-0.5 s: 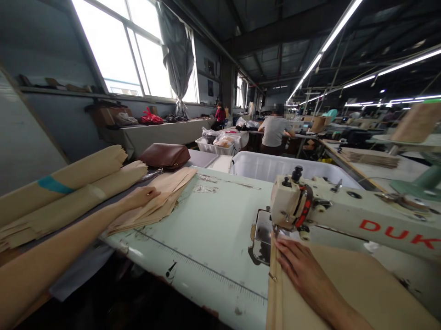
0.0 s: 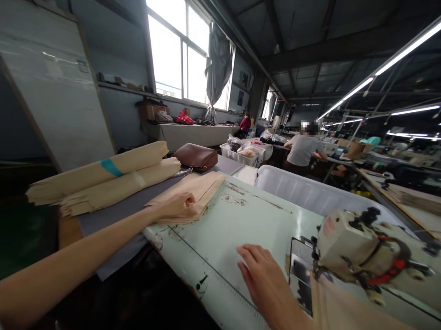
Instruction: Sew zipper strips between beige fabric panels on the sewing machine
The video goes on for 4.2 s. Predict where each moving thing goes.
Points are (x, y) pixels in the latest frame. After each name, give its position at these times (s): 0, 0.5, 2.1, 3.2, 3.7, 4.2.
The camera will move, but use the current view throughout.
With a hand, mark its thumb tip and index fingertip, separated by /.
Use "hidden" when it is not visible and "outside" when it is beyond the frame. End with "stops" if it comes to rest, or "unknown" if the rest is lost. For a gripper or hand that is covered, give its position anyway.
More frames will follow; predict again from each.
stack of beige fabric panels: (189, 194) (185, 192) (185, 187) (187, 193) (180, 189) (182, 173)
left hand: (196, 207)/(195, 203) (188, 216)/(190, 208) unknown
right hand: (244, 260)/(236, 250) (203, 203)/(198, 205) (196, 214)/(195, 214) (198, 206)/(198, 206) (190, 212)/(190, 207) (192, 212)/(192, 213)

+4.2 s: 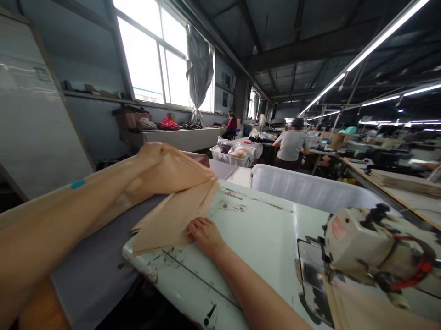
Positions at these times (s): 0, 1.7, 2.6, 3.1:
stack of beige fabric panels: (172, 188) (182, 209) (179, 192) (180, 210)
left hand: (171, 142)/(169, 136) (182, 217)/(186, 213) (173, 185)/(180, 181) (169, 218)/(180, 216)
right hand: (189, 230)/(189, 231) (183, 235)/(188, 231) (184, 237)/(186, 229) (183, 242)/(185, 233)

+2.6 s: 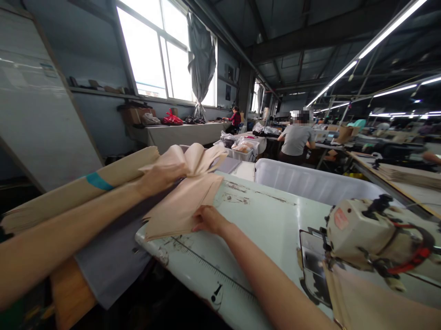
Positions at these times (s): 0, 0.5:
stack of beige fabric panels: (185, 183) (186, 200)
left hand: (180, 177)/(186, 173) (177, 208)/(186, 206)

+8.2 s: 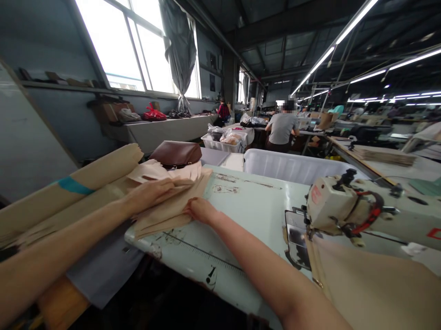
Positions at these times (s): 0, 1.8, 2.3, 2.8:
stack of beige fabric panels: (169, 192) (160, 189) (163, 191) (162, 181)
right hand: (183, 213)/(185, 211) (178, 221)/(183, 217) (176, 214)/(180, 211) (179, 214)/(180, 206)

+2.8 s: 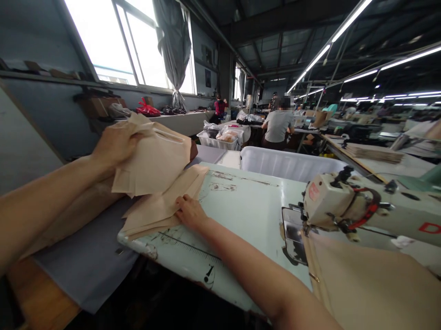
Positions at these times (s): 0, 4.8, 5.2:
stack of beige fabric panels: (157, 179) (169, 190) (172, 193)
left hand: (146, 138)/(145, 139) (165, 220)/(172, 213) (158, 207)/(156, 222)
right hand: (176, 212)/(176, 204) (184, 207)/(189, 207) (198, 220)/(202, 221)

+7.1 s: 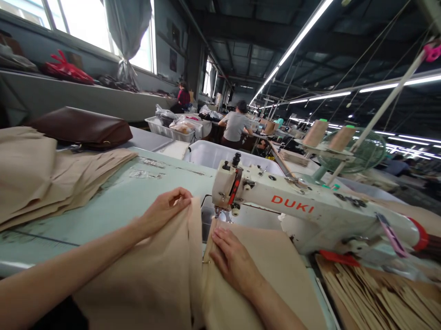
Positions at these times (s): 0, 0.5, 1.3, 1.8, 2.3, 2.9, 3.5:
beige fabric panel with slit: (152, 270) (170, 272) (167, 265) (162, 272) (167, 265) (166, 261) (167, 260)
beige fabric panel with zipper: (258, 275) (270, 272) (267, 272) (264, 274) (265, 272) (263, 266) (263, 265)
left hand: (193, 206)/(194, 212) (210, 237)/(217, 231) (205, 242)/(213, 227) (201, 250)/(215, 233) (204, 255)/(218, 234) stops
right hand: (213, 255)/(209, 235) (216, 264)/(204, 242) (215, 262)/(205, 241) (219, 259)/(207, 238) (230, 234)/(220, 227) (222, 240)/(211, 229) (222, 240)/(212, 228)

